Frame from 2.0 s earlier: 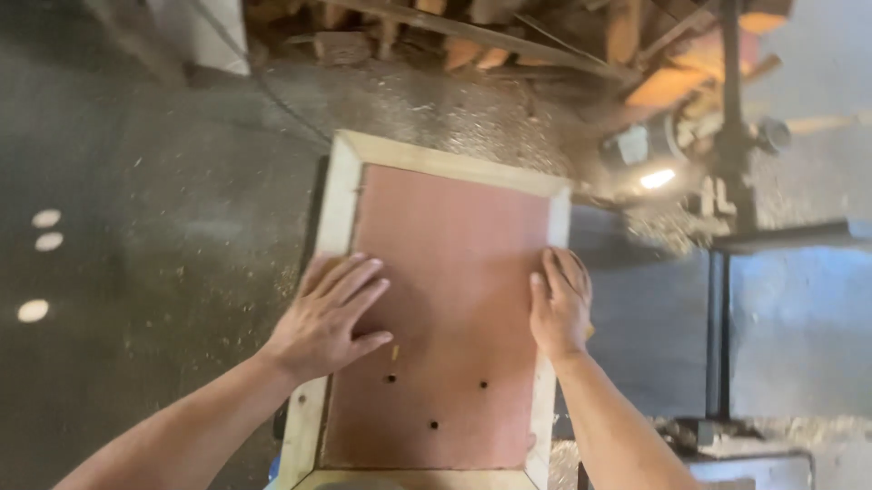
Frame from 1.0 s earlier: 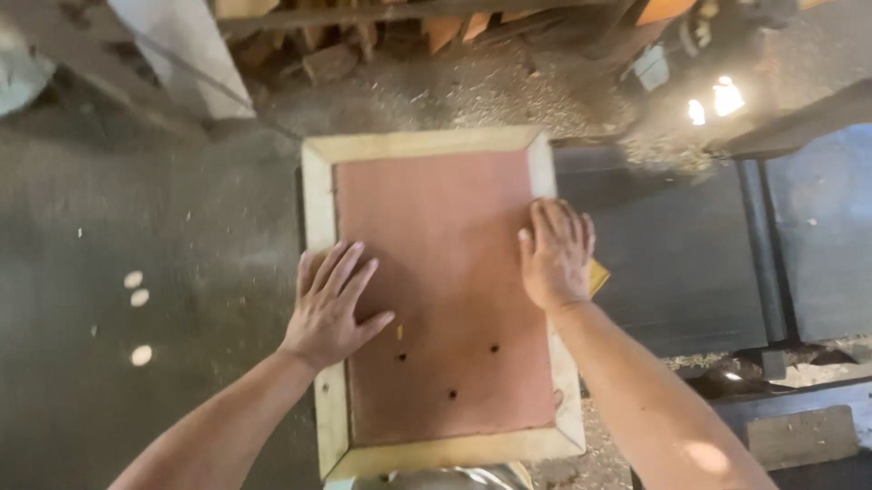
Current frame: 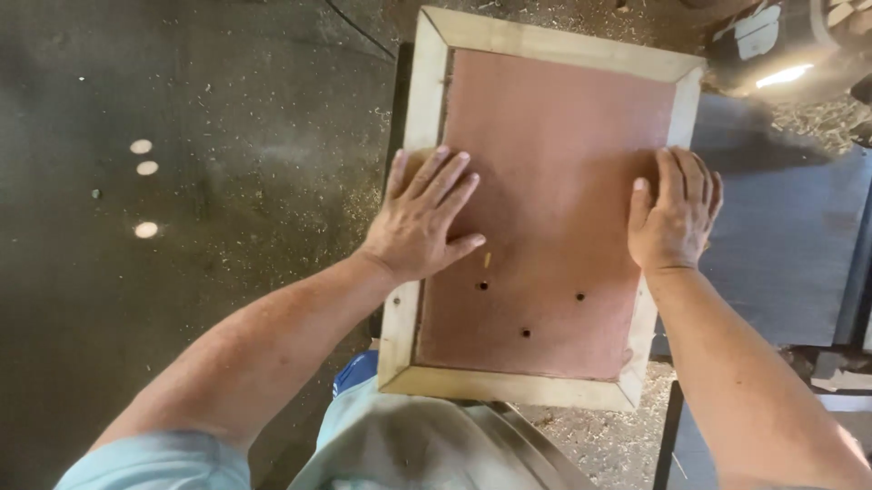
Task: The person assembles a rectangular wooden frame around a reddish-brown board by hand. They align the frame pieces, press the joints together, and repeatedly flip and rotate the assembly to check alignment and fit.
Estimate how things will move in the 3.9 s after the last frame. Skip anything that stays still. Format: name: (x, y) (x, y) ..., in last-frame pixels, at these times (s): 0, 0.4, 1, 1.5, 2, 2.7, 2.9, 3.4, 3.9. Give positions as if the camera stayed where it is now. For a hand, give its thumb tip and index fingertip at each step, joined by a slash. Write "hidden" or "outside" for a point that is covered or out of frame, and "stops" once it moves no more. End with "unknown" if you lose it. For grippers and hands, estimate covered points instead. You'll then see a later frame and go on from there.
reddish-brown board with wooden frame: (541, 218) (563, 226) (575, 214) (568, 209) (568, 219) (552, 221) (542, 226) stops
left hand: (482, 239)/(473, 175) (503, 242)/(493, 177) (505, 243)/(497, 180) (506, 246)/(490, 181) (499, 247)/(487, 181) (482, 247)/(472, 189) (479, 246)/(471, 188) (482, 247)/(472, 187) (489, 244)/(483, 180)
right hand: (642, 178)/(660, 151) (659, 186)/(672, 159) (658, 189)/(670, 160) (650, 191)/(669, 161) (649, 195)/(670, 167) (639, 197)/(666, 173) (639, 197)/(662, 194) (638, 236)/(652, 227) (647, 236)/(654, 220)

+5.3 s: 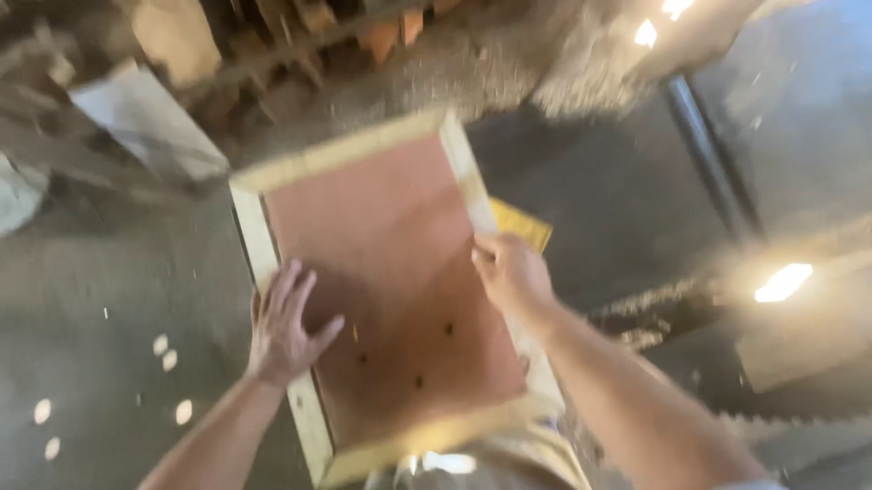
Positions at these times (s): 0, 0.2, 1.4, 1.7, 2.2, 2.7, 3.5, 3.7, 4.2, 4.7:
reddish-brown board with wooden frame: (388, 286) (381, 282) (402, 286) (411, 282) (412, 284) (413, 282) (399, 293) (393, 291) (390, 296) (392, 303)
right hand: (476, 256)/(475, 240) (474, 259)/(473, 244) (556, 353)/(542, 325) (564, 349)/(547, 322) (564, 349)/(545, 323) (549, 363)/(530, 330) (535, 373)/(517, 343) (532, 373)/(515, 345) (527, 382)/(516, 348) (519, 386)/(509, 348)

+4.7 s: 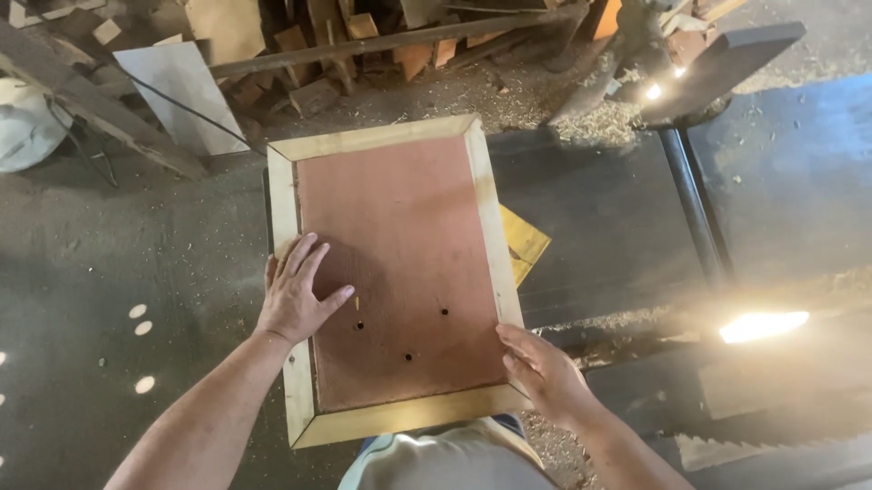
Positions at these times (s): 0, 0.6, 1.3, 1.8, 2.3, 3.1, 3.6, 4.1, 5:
left hand: (349, 288)/(326, 245) (349, 289)/(324, 245) (350, 286)/(325, 239) (354, 286)/(328, 241) (351, 287)/(325, 245) (347, 288)/(324, 251) (351, 296)/(330, 259) (416, 363)/(412, 321) (459, 404)/(469, 366)
right hand: (505, 356)/(499, 328) (494, 332)/(496, 304) (510, 307)/(502, 289) (505, 305)/(502, 289) (492, 311)/(494, 284) (482, 309)/(481, 286) (494, 313)/(491, 292) (535, 356)/(531, 339) (535, 409)/(535, 392)

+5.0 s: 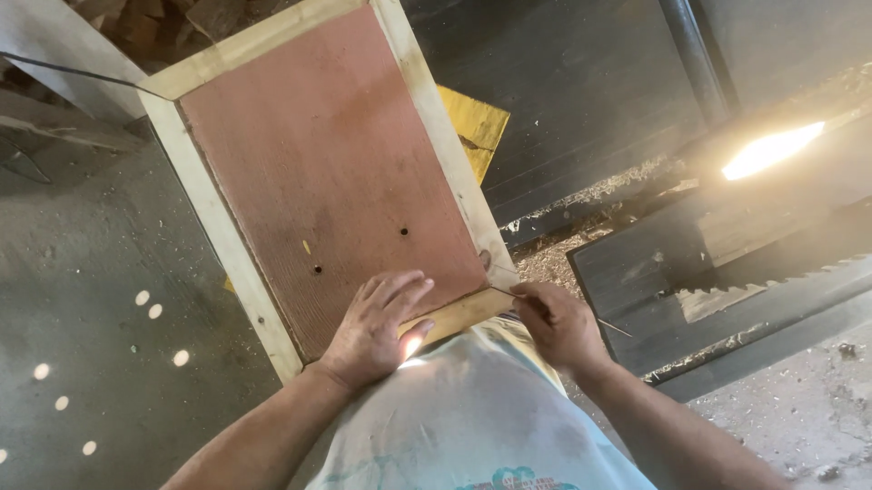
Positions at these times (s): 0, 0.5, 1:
thin wood sliver: (561, 310) (582, 313) (584, 315)
right hand: (517, 306)/(513, 289) (529, 314)/(529, 306) (518, 343)/(522, 338)

